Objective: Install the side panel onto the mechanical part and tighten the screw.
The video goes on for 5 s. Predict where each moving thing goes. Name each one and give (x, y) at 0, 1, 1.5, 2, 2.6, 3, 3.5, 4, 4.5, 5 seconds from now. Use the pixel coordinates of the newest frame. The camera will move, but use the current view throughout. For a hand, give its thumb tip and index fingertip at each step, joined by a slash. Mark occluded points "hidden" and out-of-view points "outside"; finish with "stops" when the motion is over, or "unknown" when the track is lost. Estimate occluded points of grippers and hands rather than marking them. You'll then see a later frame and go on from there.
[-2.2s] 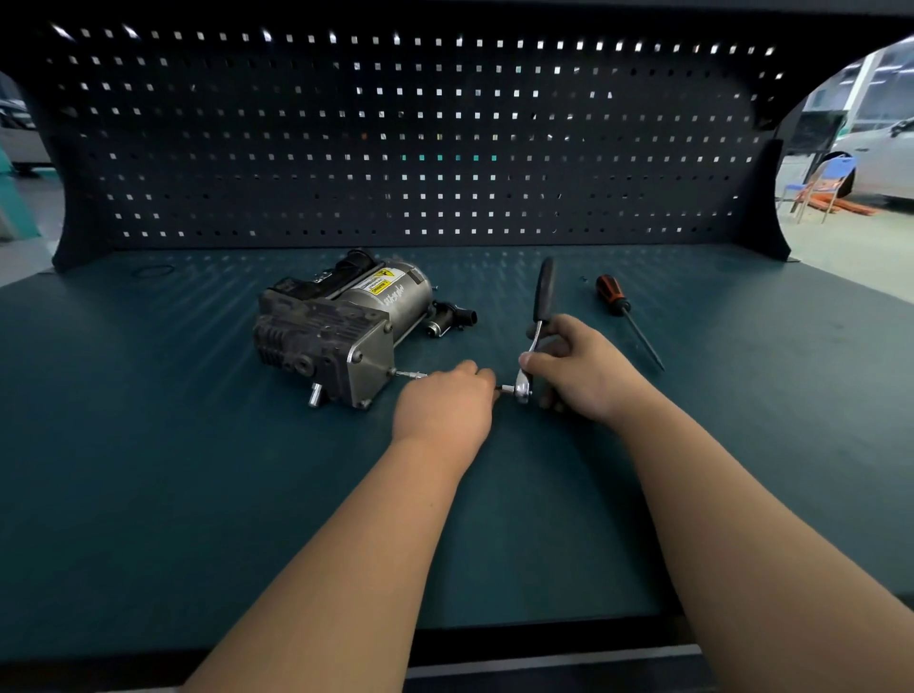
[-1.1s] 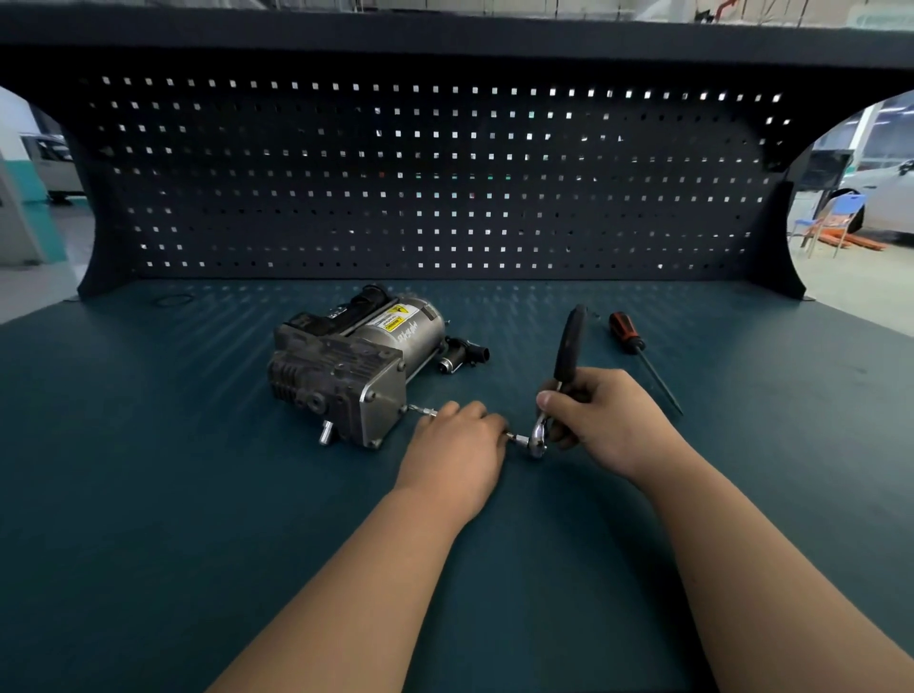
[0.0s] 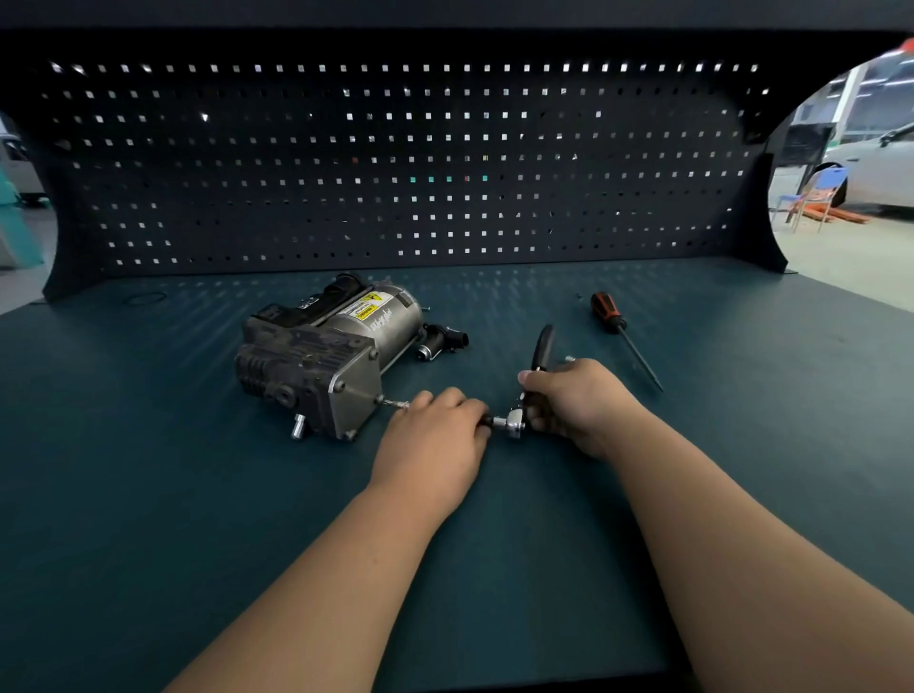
ratchet wrench with black handle and extension bar: (526, 389) (527, 374) (524, 395) (517, 399) (524, 380) (526, 372) (522, 378) (528, 369) (524, 369) (527, 377)
right hand: (518, 378)/(527, 394) (521, 363)/(523, 382) (518, 382)/(525, 403) (504, 411)/(507, 400) (521, 361)/(525, 382) (507, 371)/(510, 392) (510, 364)/(523, 402) (511, 376)/(515, 387) (508, 364)/(514, 377) (515, 373)/(520, 391)

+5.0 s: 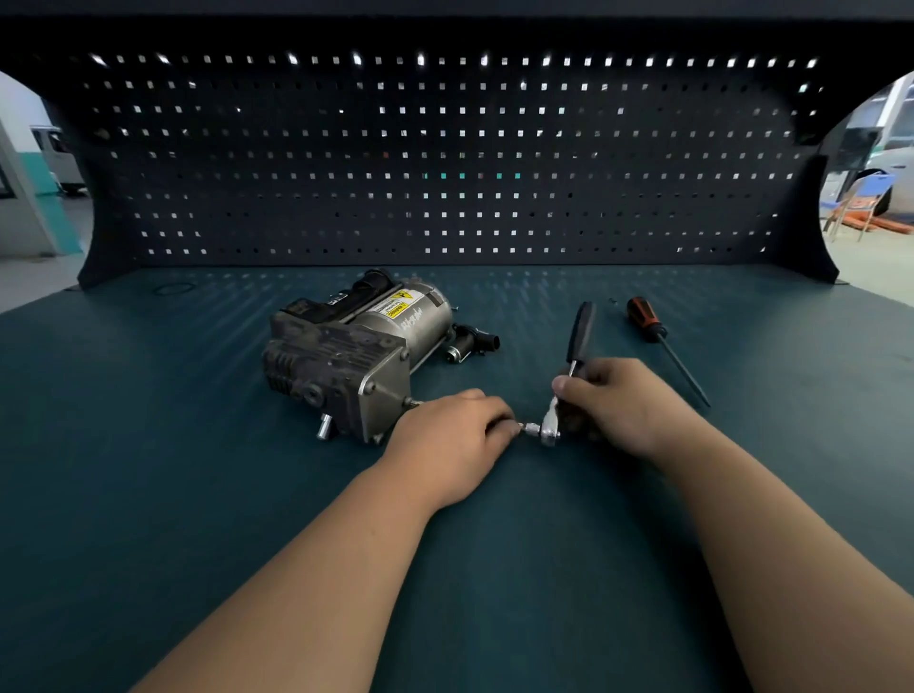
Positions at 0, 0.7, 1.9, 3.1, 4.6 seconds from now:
ratchet wrench with black handle and extension bar: (564, 386) (563, 402) (559, 404) (564, 381) (564, 383)
right hand: (551, 380)/(557, 400) (545, 420)/(548, 406) (535, 418)/(545, 409) (551, 376)/(557, 400) (550, 382)/(555, 389)

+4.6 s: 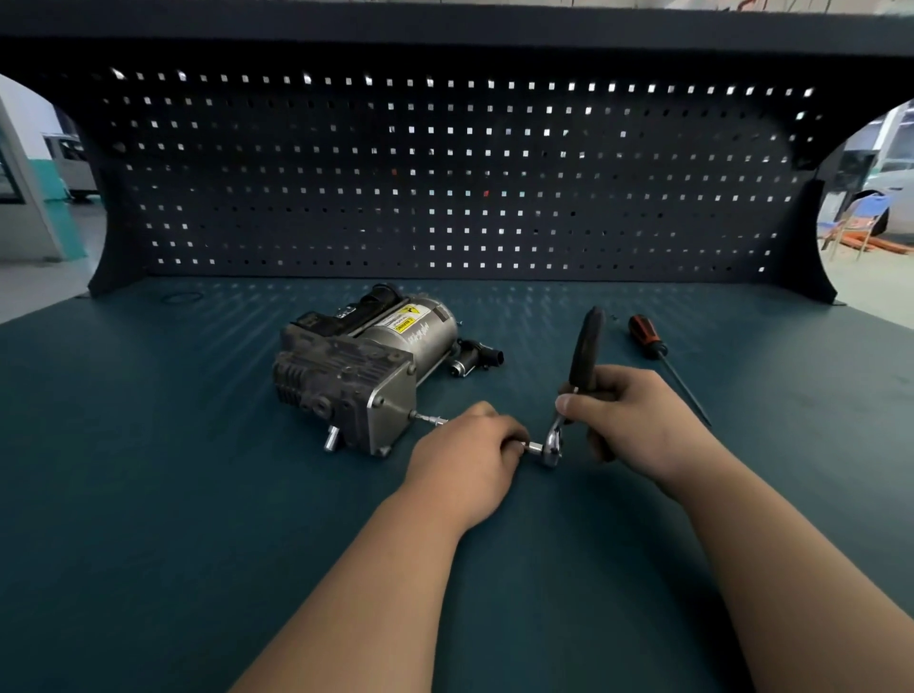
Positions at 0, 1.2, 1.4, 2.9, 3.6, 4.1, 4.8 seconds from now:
ratchet wrench with black handle and extension bar: (568, 400) (570, 399) (565, 414) (563, 420) (567, 408) (563, 415) (559, 420)
right hand: (554, 399)/(560, 406) (562, 395)/(565, 409) (557, 399)/(566, 433) (548, 422)/(545, 412) (551, 393)/(557, 415) (552, 414)/(553, 413) (548, 415)/(546, 412)

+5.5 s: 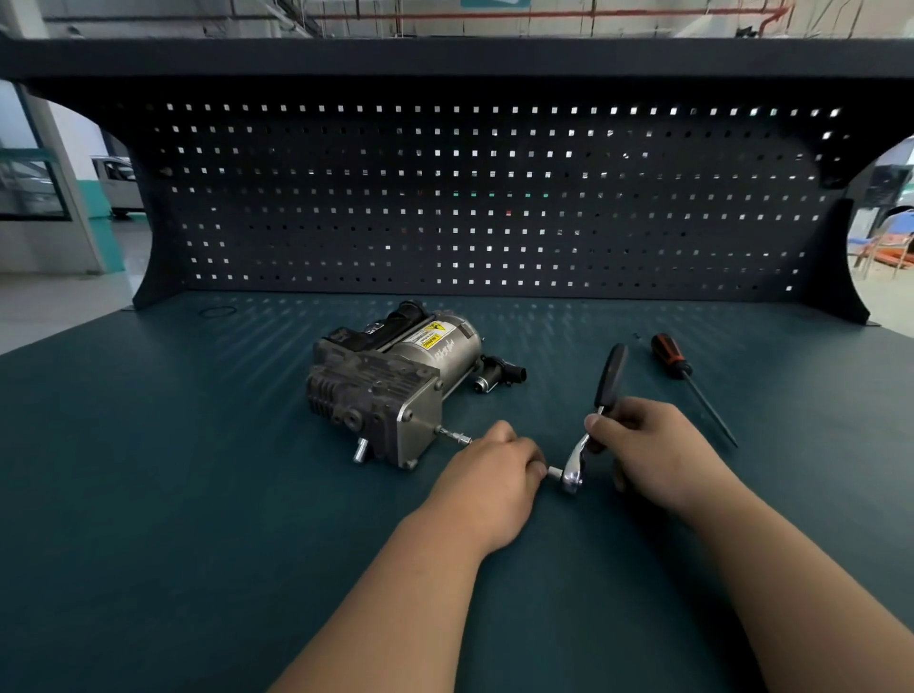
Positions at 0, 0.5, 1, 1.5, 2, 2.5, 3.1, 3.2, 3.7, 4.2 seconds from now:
ratchet wrench with black handle and extension bar: (590, 429) (584, 453) (590, 432) (585, 449) (590, 433) (585, 442) (586, 433) (584, 434) (602, 454) (601, 442)
left hand: (543, 455)/(541, 458) (543, 455)/(544, 462) (540, 457)/(548, 457) (539, 455)/(545, 457) (540, 452)/(547, 452) (537, 456)/(542, 451) (541, 462)/(538, 447) (540, 464)/(540, 440) (401, 459)/(381, 363) (424, 465)/(412, 366)
right hand: (585, 413)/(588, 436) (570, 464)/(573, 450) (583, 414)/(587, 448) (567, 461)/(569, 453) (572, 418)/(578, 439) (563, 447)/(575, 459) (556, 434)/(578, 472) (556, 434)/(575, 466) (571, 484)/(564, 493) (567, 484)/(559, 491)

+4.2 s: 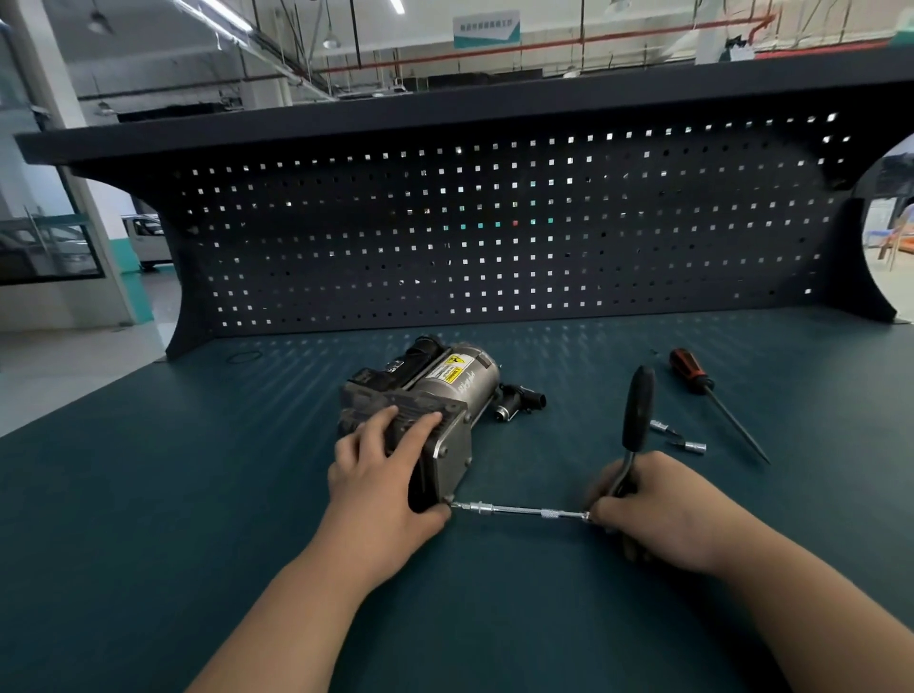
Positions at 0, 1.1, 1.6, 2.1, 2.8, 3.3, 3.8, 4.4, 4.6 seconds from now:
ratchet wrench with black handle and extension bar: (626, 467) (633, 470) (630, 468) (620, 480) (616, 484) (625, 473) (625, 476) (634, 513) (631, 497)
left hand: (452, 499)/(433, 402) (471, 499)/(437, 404) (470, 496)/(434, 405) (472, 491)/(431, 403) (497, 498)/(492, 480) (502, 499)/(499, 481) (511, 512)/(501, 482) (509, 504)/(501, 491) (509, 503)/(501, 491)
right hand: (596, 512)/(588, 520) (605, 507)/(595, 514) (595, 510)/(595, 508) (596, 474)/(612, 523) (595, 469)/(617, 529) (600, 521)/(595, 504) (598, 514)/(606, 512) (598, 548)/(585, 535) (604, 530)/(608, 527)

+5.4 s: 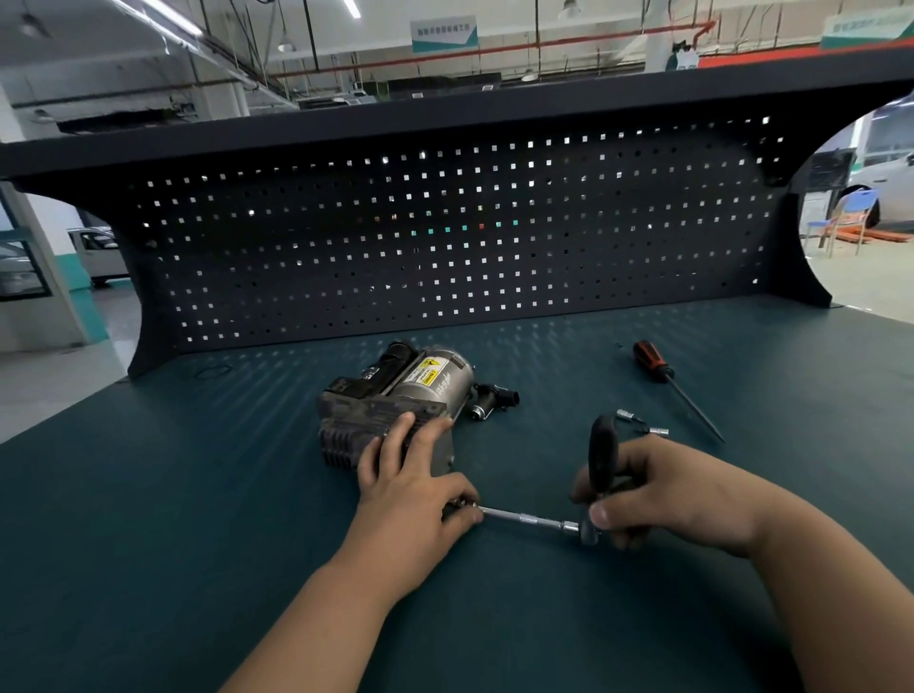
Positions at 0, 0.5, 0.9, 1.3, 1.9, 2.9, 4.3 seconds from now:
ratchet wrench with black handle and extension bar: (596, 497) (592, 483) (596, 487) (596, 477) (597, 492) (598, 484) (595, 474)
right hand: (589, 523)/(576, 504) (577, 473)/(583, 486) (578, 493)/(584, 488) (581, 470)/(573, 458) (579, 495)/(570, 477) (583, 465)/(568, 449) (586, 466)/(576, 459)

